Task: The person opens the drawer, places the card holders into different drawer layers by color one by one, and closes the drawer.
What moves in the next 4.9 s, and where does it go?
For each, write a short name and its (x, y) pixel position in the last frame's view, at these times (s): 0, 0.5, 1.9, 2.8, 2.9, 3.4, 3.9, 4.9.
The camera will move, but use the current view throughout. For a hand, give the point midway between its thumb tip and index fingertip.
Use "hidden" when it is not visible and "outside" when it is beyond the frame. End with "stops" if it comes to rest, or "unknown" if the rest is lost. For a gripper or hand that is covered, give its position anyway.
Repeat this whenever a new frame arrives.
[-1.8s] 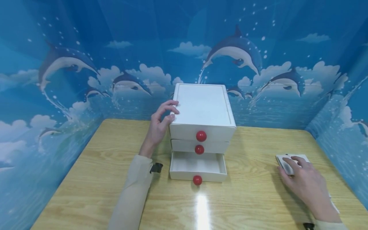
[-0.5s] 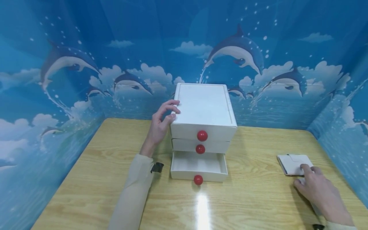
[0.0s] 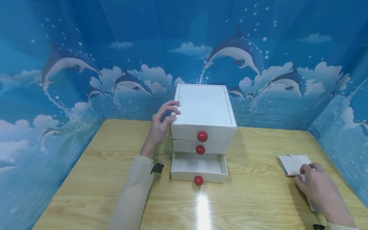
white card holder with snap strap: (312, 194) (311, 189) (311, 178) (304, 164) (301, 162) (291, 159) (288, 158) (264, 159)
right hand: (301, 177) (307, 171) (318, 175) (314, 170) (311, 170) (301, 166) (296, 166) (275, 165)

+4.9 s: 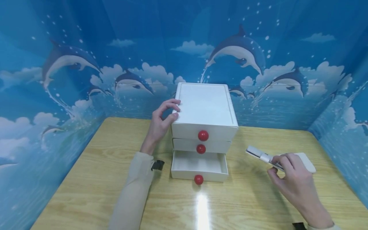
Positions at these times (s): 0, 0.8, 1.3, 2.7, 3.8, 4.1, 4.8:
white card holder with snap strap: (265, 158) (251, 161) (245, 162) (227, 165) (206, 162) (204, 160) (200, 160)
right hand: (276, 165) (261, 168) (256, 169) (239, 171) (213, 168) (210, 167) (208, 168)

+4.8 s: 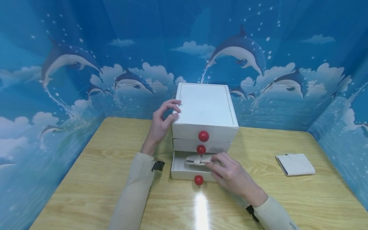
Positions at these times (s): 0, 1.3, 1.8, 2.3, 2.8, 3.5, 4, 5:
right hand: (208, 169) (229, 163) (243, 158) (250, 156) (256, 155) (266, 158) (272, 159) (280, 161)

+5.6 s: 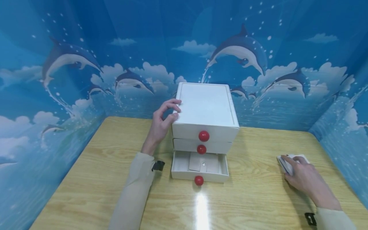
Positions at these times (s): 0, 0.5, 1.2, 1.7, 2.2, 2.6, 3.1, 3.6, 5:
white card holder with snap strap: (295, 164) (296, 164) (299, 160) (293, 160) (288, 157) (288, 157) (283, 157) (278, 159) (262, 162)
right hand: (284, 165) (286, 170) (298, 162) (298, 163) (293, 162) (290, 163) (285, 164) (281, 166) (267, 171)

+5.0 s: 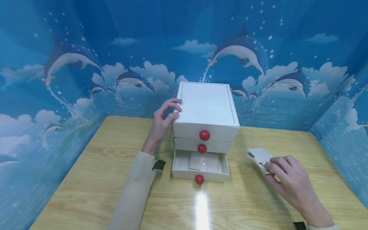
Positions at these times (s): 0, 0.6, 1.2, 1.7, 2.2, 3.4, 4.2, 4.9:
white card holder with snap strap: (262, 160) (252, 164) (244, 166) (235, 167) (224, 168) (213, 161) stops
right hand: (268, 170) (260, 175) (252, 177) (243, 180) (232, 181) (212, 169) (211, 171) (208, 178)

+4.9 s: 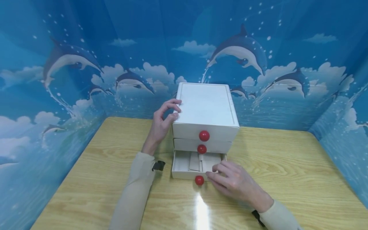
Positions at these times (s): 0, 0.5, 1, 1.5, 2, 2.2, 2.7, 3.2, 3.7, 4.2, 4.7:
white drawer with red knob: (200, 168) (200, 168) (200, 168) (200, 168) (200, 166) (200, 167) (199, 165) (200, 163) stops
right hand: (208, 179) (203, 186) (199, 190) (199, 187) (200, 184) (199, 183) (199, 181) (199, 178) (199, 178) (199, 176) (199, 175)

